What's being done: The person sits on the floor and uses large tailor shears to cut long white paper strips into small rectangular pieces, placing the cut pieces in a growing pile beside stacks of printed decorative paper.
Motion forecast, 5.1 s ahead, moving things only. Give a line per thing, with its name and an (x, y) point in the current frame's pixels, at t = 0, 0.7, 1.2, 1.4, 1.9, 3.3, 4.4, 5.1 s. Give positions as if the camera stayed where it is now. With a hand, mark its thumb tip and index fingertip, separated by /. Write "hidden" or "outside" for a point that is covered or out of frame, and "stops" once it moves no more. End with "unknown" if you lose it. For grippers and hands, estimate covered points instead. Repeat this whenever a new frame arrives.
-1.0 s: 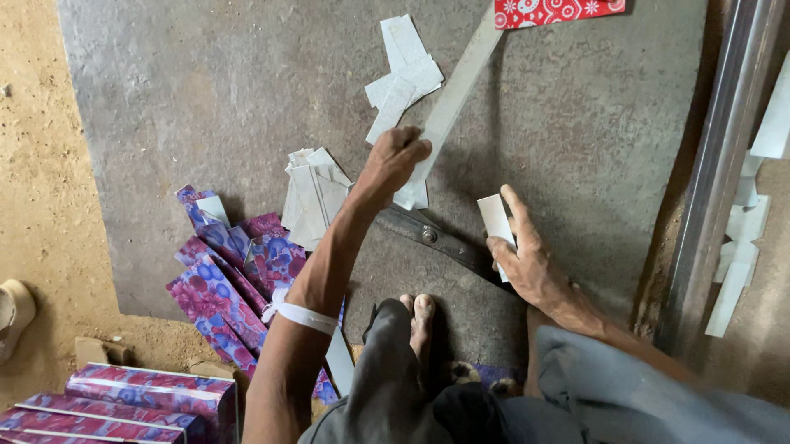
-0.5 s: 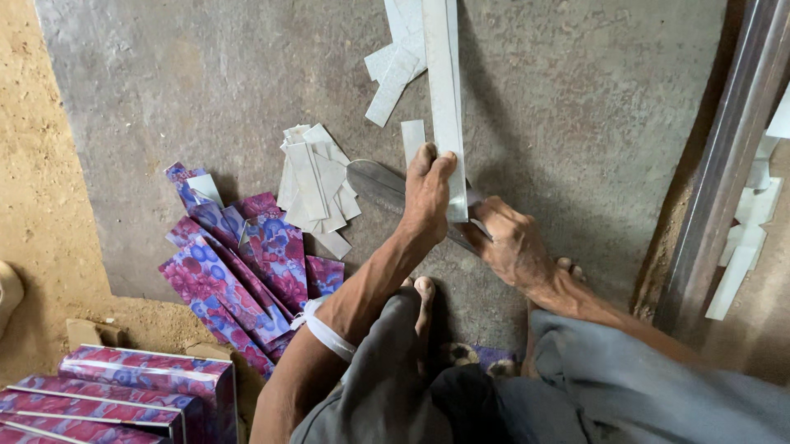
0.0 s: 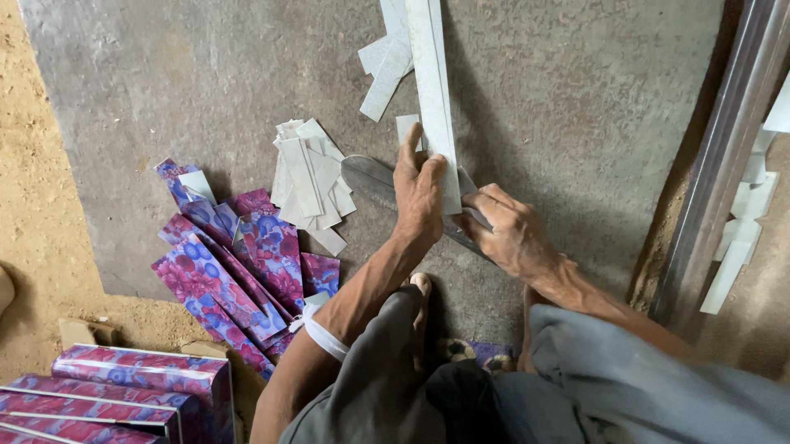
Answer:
large metal shears: (452, 229) (452, 229) (452, 229) (452, 229) (452, 229) (452, 229) (366, 177) (372, 171)
long white paper strip: (432, 92) (440, 105) (436, 105) (432, 103) (441, 102) (354, 79) (344, 64) (353, 76)
small white rectangular paper piece: (476, 218) (496, 165) (493, 169) (517, 169) (454, 182) (337, 153) (326, 138) (331, 141)
left hand: (436, 162)/(418, 126) (444, 174)/(430, 137) (432, 172)/(421, 133) (428, 171)/(418, 133) (437, 169)/(434, 139) (338, 152)/(342, 119) (322, 138)/(333, 105) (327, 138)/(336, 105)
right hand: (463, 219)/(467, 202) (495, 194)/(518, 171) (522, 169)/(524, 151) (546, 171)/(550, 168) (457, 160)/(456, 139) (486, 270)/(491, 223) (487, 244)/(467, 200) (479, 239)/(475, 234)

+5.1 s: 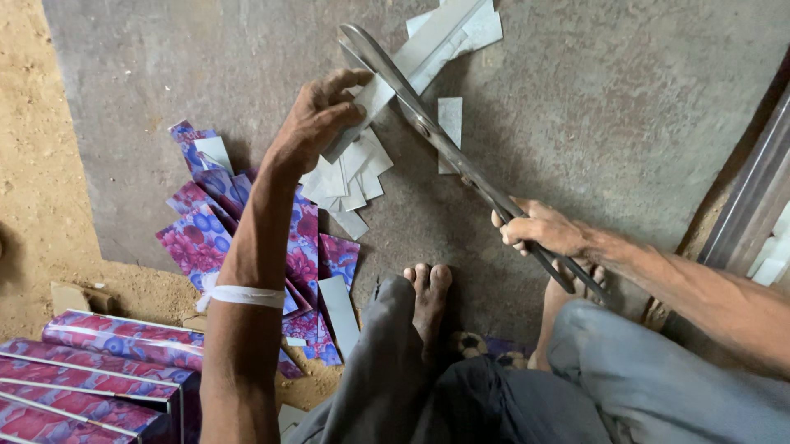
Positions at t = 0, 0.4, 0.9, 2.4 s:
large metal shears: (454, 154) (458, 160) (457, 157) (447, 179)
long white paper strip: (426, 44) (421, 77) (431, 66) (431, 66)
small white rectangular paper piece: (360, 116) (365, 125) (362, 127) (469, 159)
left hand: (360, 112)/(371, 77) (365, 119)/(375, 83) (355, 122)/(365, 90) (439, 144)/(428, 146)
right hand: (506, 233)/(500, 227) (509, 232)/(500, 222) (497, 226)/(497, 216) (462, 198)/(458, 174)

